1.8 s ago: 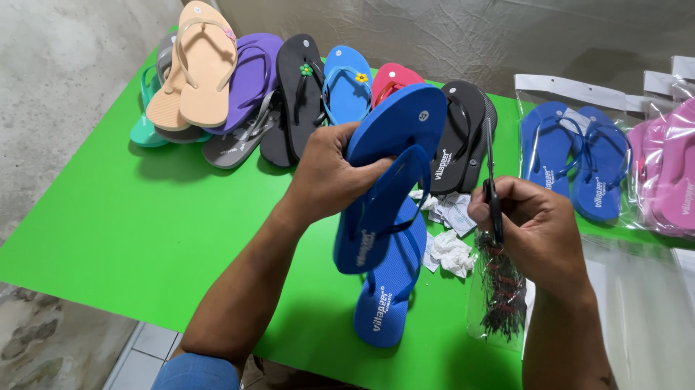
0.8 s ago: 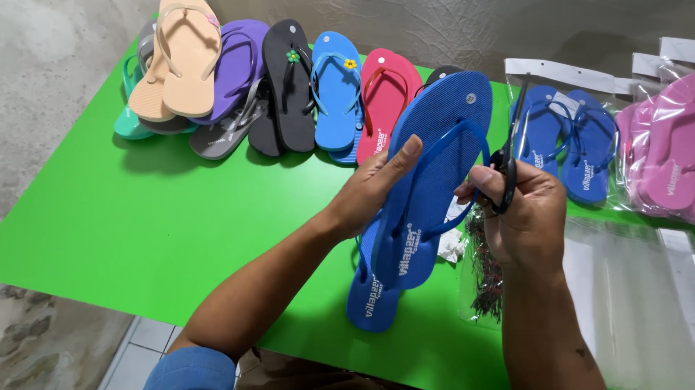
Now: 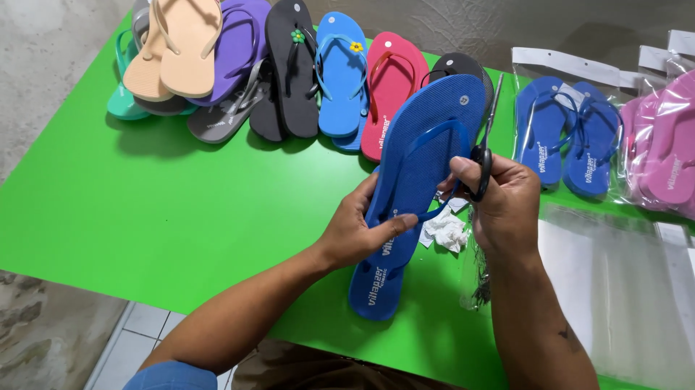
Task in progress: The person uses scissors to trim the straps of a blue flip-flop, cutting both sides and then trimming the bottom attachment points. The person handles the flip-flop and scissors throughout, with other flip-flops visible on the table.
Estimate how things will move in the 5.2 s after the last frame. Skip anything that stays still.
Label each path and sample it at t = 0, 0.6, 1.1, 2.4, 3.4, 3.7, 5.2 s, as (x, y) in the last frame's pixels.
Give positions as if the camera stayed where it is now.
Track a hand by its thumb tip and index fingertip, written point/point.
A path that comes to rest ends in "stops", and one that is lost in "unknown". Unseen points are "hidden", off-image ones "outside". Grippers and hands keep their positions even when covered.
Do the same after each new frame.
blue flip-flop: (418, 168) (399, 201) (401, 205) (392, 170) (375, 170) (375, 172) (376, 232)
black-handled scissors: (484, 146) (481, 147) (508, 135) (471, 162) (432, 208) (428, 212) (473, 155)
left hand: (418, 218)/(413, 173) (396, 201)/(393, 164) (388, 199)/(406, 193) (382, 214)/(362, 152) (365, 183)/(357, 180) (367, 188)/(358, 183) (389, 188)/(399, 184)
right hand: (453, 156)/(457, 172) (447, 160)/(447, 170) (476, 151)/(487, 156) (427, 181)/(462, 174) (425, 244)/(466, 229) (429, 245)/(466, 232) (433, 173)/(457, 159)

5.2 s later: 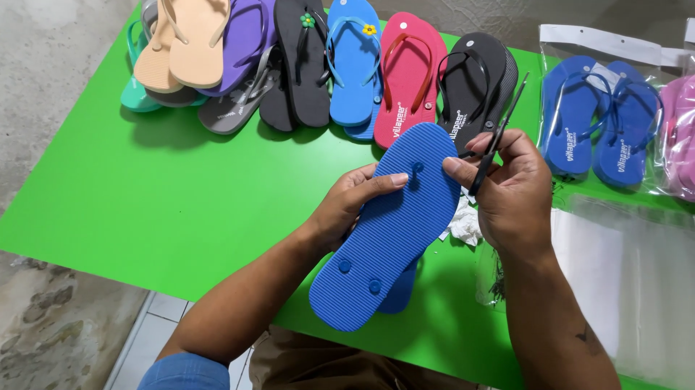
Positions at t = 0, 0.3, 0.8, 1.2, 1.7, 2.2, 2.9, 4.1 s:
blue flip-flop: (389, 225) (382, 229) (384, 228) (384, 234) (384, 239) (384, 240) (380, 241) (392, 230)
black-handled scissors: (494, 143) (489, 141) (455, 206) (452, 209) (451, 212) (452, 211) (470, 208) (462, 226)
left hand: (402, 180)/(414, 175) (403, 173)/(404, 177) (385, 171)/(403, 158) (387, 172)/(408, 168) (389, 169)/(409, 187) (388, 170)/(407, 191) (386, 184)/(400, 184) (419, 210)/(413, 190)
right hand: (450, 163)/(477, 147) (450, 156)/(471, 152) (438, 219)/(466, 230) (450, 225)/(480, 227) (447, 224)/(478, 228) (449, 225)/(479, 228) (464, 225)/(493, 230) (461, 253)/(493, 245)

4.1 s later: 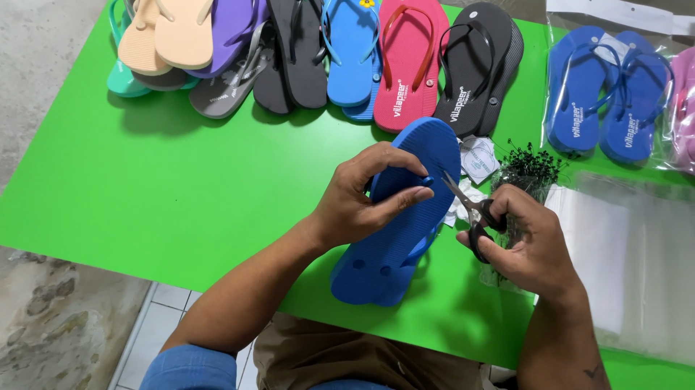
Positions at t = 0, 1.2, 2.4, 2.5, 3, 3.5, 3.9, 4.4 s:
blue flip-flop: (400, 214) (414, 218) (416, 217) (415, 217) (413, 217) (413, 217) (394, 210) (382, 201)
black-handled scissors: (470, 209) (465, 216) (464, 215) (462, 215) (454, 213) (454, 215) (491, 194) (484, 192)
left hand: (428, 193)/(421, 173) (429, 193)/(429, 183) (425, 191)/(426, 180) (426, 191)/(426, 180) (422, 188)/(422, 177) (423, 187)/(421, 174) (391, 146)/(388, 135) (375, 132)/(370, 126)
right hand: (469, 237)/(502, 227) (460, 237)/(491, 235) (459, 238)/(486, 236) (458, 238)/(485, 236) (448, 234)/(480, 234) (442, 231)/(475, 236) (459, 204)/(478, 219) (458, 203)/(467, 214)

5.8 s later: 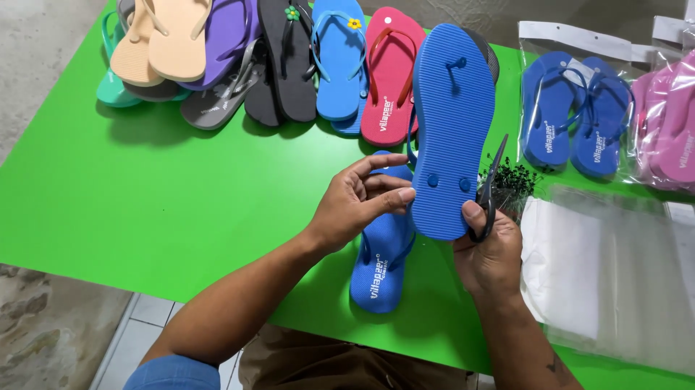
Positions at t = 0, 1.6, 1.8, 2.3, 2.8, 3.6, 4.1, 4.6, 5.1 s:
blue flip-flop: (451, 132) (345, 129) (346, 130) (353, 164) (315, 125) (374, 149) (399, 174) (409, 180) (403, 170)
black-handled scissors: (489, 186) (436, 210) (430, 211) (427, 213) (524, 187) (485, 218) (481, 205) stops
left hand: (410, 195)/(405, 158) (381, 149)/(377, 149) (386, 157)/(382, 152) (360, 192)/(392, 170) (365, 154)/(350, 136) (393, 181)/(389, 178) (354, 148)/(365, 142) (349, 144)/(358, 140) (349, 139)/(339, 127)
right hand: (465, 196)/(461, 210) (432, 230)/(456, 226) (429, 232)/(453, 228) (426, 239)/(445, 239) (489, 197)/(504, 225) (493, 195)/(496, 192) (455, 204)/(433, 200) (460, 209)/(433, 207) (455, 211)/(455, 197)

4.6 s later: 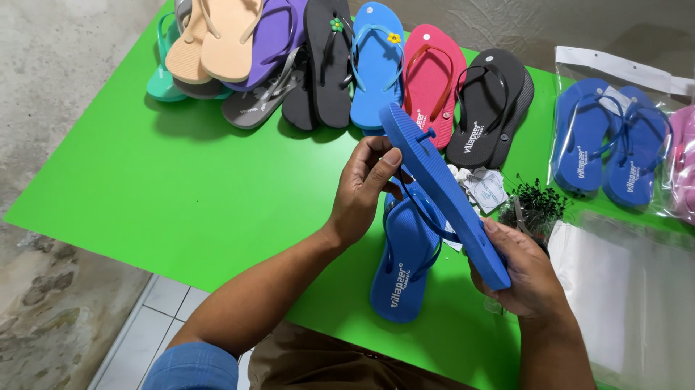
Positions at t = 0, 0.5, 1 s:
blue flip-flop: (445, 193) (440, 183) (431, 188)
left hand: (394, 153)/(400, 150) (394, 148)/(382, 136) (391, 146)/(386, 143)
right hand: (493, 226)/(464, 222) (488, 227)/(488, 214) (484, 229)/(480, 213)

